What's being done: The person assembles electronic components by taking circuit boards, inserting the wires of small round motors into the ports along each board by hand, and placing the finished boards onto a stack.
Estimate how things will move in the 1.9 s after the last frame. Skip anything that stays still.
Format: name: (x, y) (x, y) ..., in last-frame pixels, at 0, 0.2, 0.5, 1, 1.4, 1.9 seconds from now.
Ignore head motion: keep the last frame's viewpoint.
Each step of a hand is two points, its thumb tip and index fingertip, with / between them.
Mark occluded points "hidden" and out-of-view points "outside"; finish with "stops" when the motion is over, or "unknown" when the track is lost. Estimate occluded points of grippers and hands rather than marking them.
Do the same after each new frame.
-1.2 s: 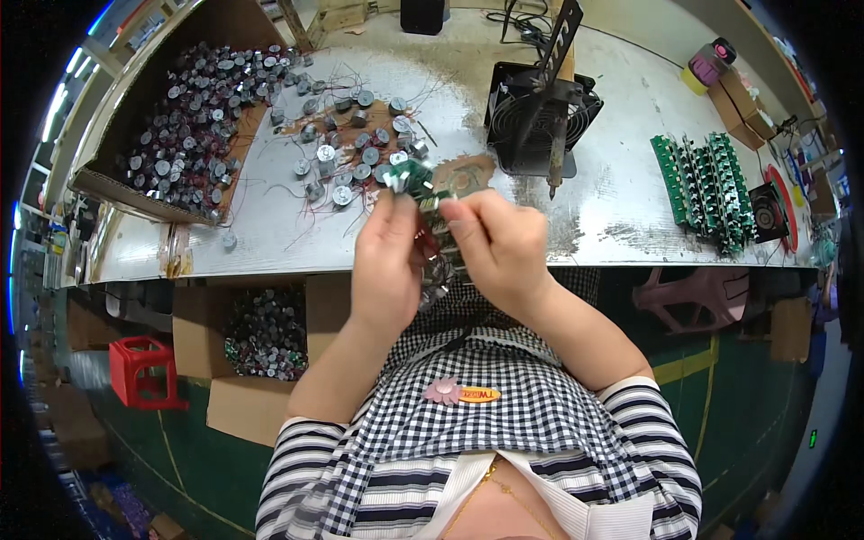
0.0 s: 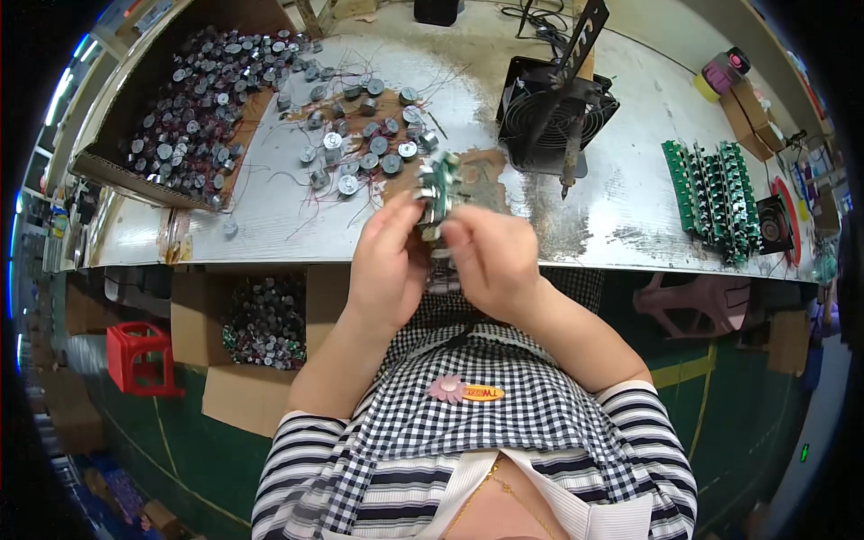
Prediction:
green circuit board with wired motors: (437, 216) (421, 210) (447, 250) (256, 327) hidden hidden
left hand: (409, 197)/(429, 189) (413, 208)/(431, 195) (431, 232)/(452, 234) (276, 324)/(276, 310) (373, 310)/(376, 297) (540, 295)/(548, 286)
right hand: (448, 223)/(450, 213) (447, 212)/(453, 203) (465, 244)/(467, 240) (437, 287)/(447, 271) (711, 214)/(723, 215) (698, 250)/(701, 254)

